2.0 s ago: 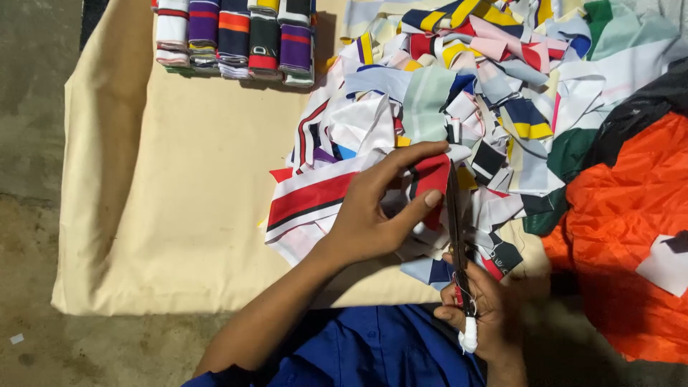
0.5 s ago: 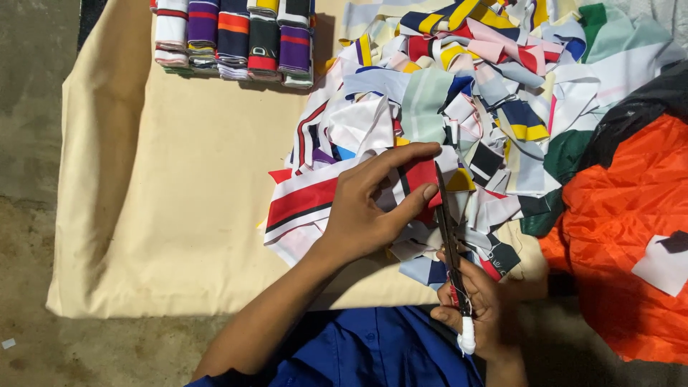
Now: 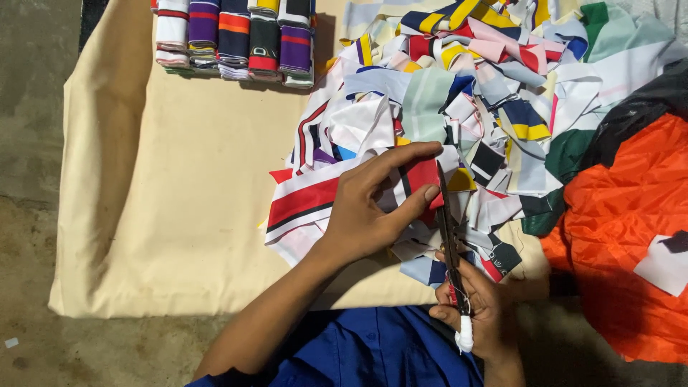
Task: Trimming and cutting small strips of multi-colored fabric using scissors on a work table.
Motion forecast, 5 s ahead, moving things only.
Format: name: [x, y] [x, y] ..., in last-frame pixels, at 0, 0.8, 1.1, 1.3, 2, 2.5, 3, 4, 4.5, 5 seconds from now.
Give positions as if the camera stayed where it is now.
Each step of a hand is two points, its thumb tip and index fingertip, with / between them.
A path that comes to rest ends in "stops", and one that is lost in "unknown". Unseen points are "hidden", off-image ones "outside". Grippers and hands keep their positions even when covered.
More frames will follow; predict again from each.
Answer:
left hand: [435, 187]/[436, 151] [438, 188]/[442, 151] [437, 187]/[440, 151] [436, 187]/[440, 151] [438, 189]/[442, 150] [438, 189]/[440, 148] [437, 189]/[441, 148] [441, 195]/[444, 150] [441, 199]/[446, 150] [445, 202]/[452, 152]

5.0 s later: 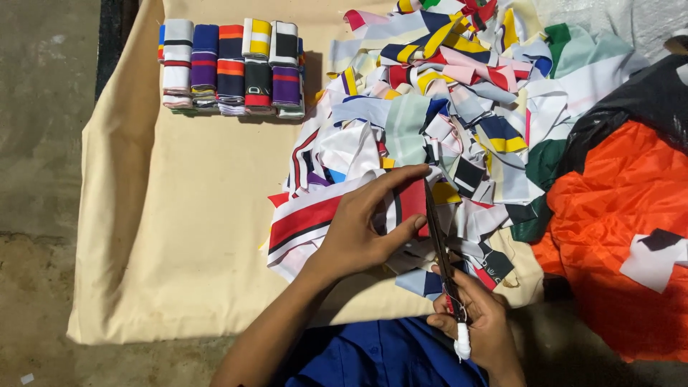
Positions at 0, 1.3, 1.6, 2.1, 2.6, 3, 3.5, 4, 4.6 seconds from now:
black scissors with white-wrapped handle: [444, 264] [453, 263] [466, 243] [469, 195] [462, 195] [454, 197] [451, 198] [449, 205] hidden
red, white and black striped fabric strip: [411, 201] [404, 208] [411, 226] [416, 217] [398, 201] [400, 198] [396, 199] [401, 208] [425, 227]
left hand: [424, 217]/[426, 172] [402, 189]/[410, 180] [427, 217]/[439, 212] [424, 214]/[439, 198] [409, 194]/[412, 151] [412, 203]/[419, 159] [414, 201]/[423, 170] [414, 208]/[430, 182] [434, 249]/[465, 210]
right hand: [425, 318]/[435, 266] [434, 327]/[444, 273] [440, 297]/[450, 254] [434, 240]/[456, 207] [461, 246]/[482, 185] [455, 256]/[465, 192] [454, 260]/[460, 194] [441, 256]/[455, 196] [435, 238]/[440, 248]

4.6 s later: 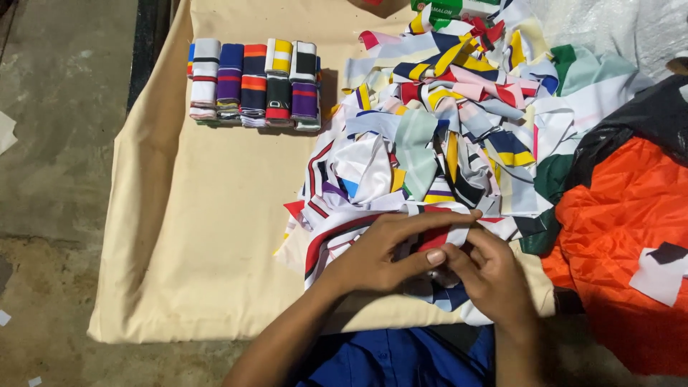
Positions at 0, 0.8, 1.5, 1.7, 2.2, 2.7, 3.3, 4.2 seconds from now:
black scissors with white-wrapped handle: hidden hidden hidden [460, 206] [460, 206] [460, 206] [467, 220] [481, 226]
red, white and black striped fabric strip: [436, 234] [425, 215] [422, 223] [424, 227] [414, 215] [416, 222] [417, 224] [414, 227]
left hand: [447, 254]/[476, 217] [443, 162]/[437, 147] [416, 212]/[418, 187] [421, 228]/[436, 171] [423, 191]/[423, 161] [423, 212]/[425, 197] [425, 212]/[428, 172] [418, 207]/[423, 188]
right hand: [446, 246]/[450, 257] [435, 277]/[429, 271] [435, 246]/[421, 231] [440, 255]/[428, 252] [450, 236]/[447, 226] [471, 256]/[478, 227] [451, 272]/[474, 223] [467, 281]/[489, 231]

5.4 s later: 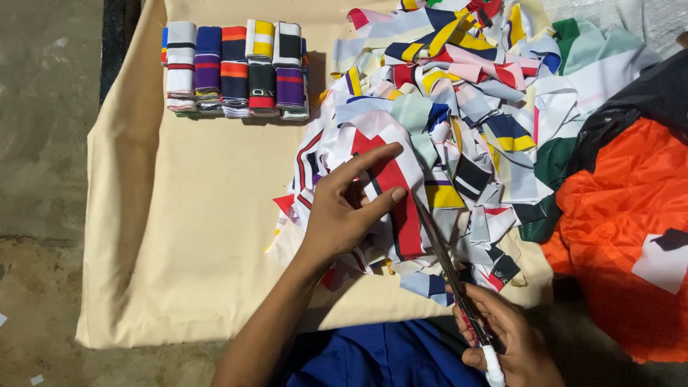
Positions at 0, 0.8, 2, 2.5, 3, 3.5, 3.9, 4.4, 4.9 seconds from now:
black scissors with white-wrapped handle: [451, 274] [444, 269] [437, 265] [434, 265] [433, 266] [429, 267] stops
left hand: [402, 190]/[397, 151] [417, 210]/[418, 163] [416, 209]/[412, 157] [410, 203]/[409, 156] [408, 200]/[406, 158] [404, 199]/[404, 157] [403, 199]/[403, 157] stops
right hand: [462, 356]/[455, 289] [440, 336]/[450, 278] [436, 333]/[445, 274] [436, 332]/[447, 274] [435, 338]/[443, 276] [434, 336]/[443, 274] [432, 338]/[439, 278] [434, 340]/[437, 279] [432, 335]/[444, 276]

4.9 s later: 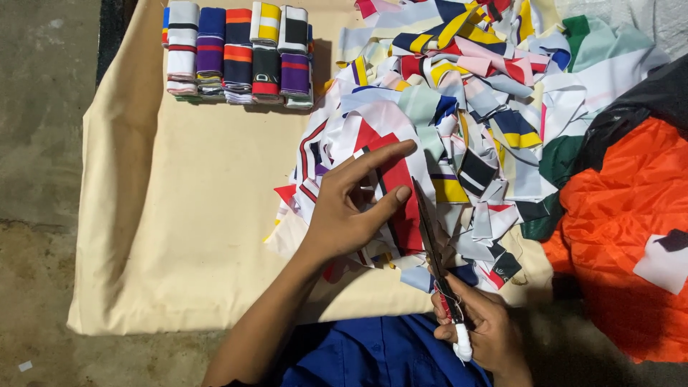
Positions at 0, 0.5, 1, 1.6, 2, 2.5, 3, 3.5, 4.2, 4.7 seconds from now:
red, white and black striped fabric strip: [399, 187] [396, 186] [394, 189] [407, 210] [412, 214] [414, 214] [417, 214] [414, 211] [416, 211] [410, 209]
left hand: [407, 188]/[410, 148] [407, 185]/[406, 147] [403, 179]/[405, 148] [411, 183]/[417, 172] [418, 188]/[423, 174] [419, 190]/[423, 176] [425, 195]/[428, 180] [420, 191]/[422, 174] [425, 198]/[427, 172] [416, 186]/[415, 163]
right hand: [432, 330]/[445, 272] [431, 331]/[444, 274] [431, 327]/[446, 274] [426, 329]/[443, 274] [425, 335]/[440, 280] [419, 327]/[427, 278] [424, 326]/[429, 281] [419, 324]/[424, 281] [424, 336]/[417, 285] [411, 328]/[417, 273]

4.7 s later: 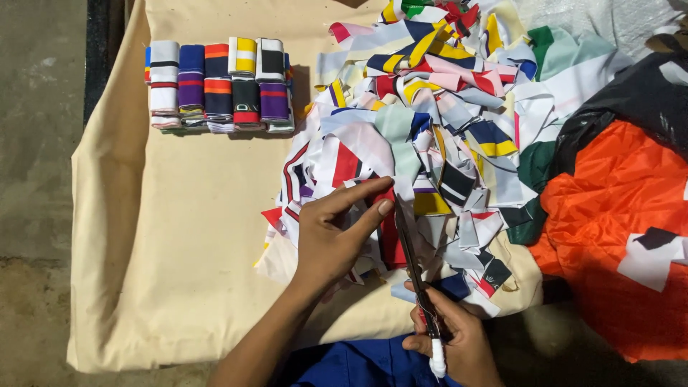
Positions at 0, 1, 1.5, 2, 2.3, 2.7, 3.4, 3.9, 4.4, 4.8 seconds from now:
left hand: [390, 204]/[388, 180] [393, 208]/[392, 184] [395, 209]/[395, 184] [395, 211]/[394, 184] [395, 211]/[394, 186] [397, 215]/[397, 187] [398, 217]/[396, 184] [396, 215]/[392, 184] [396, 215]/[393, 183] [400, 219]/[397, 185]

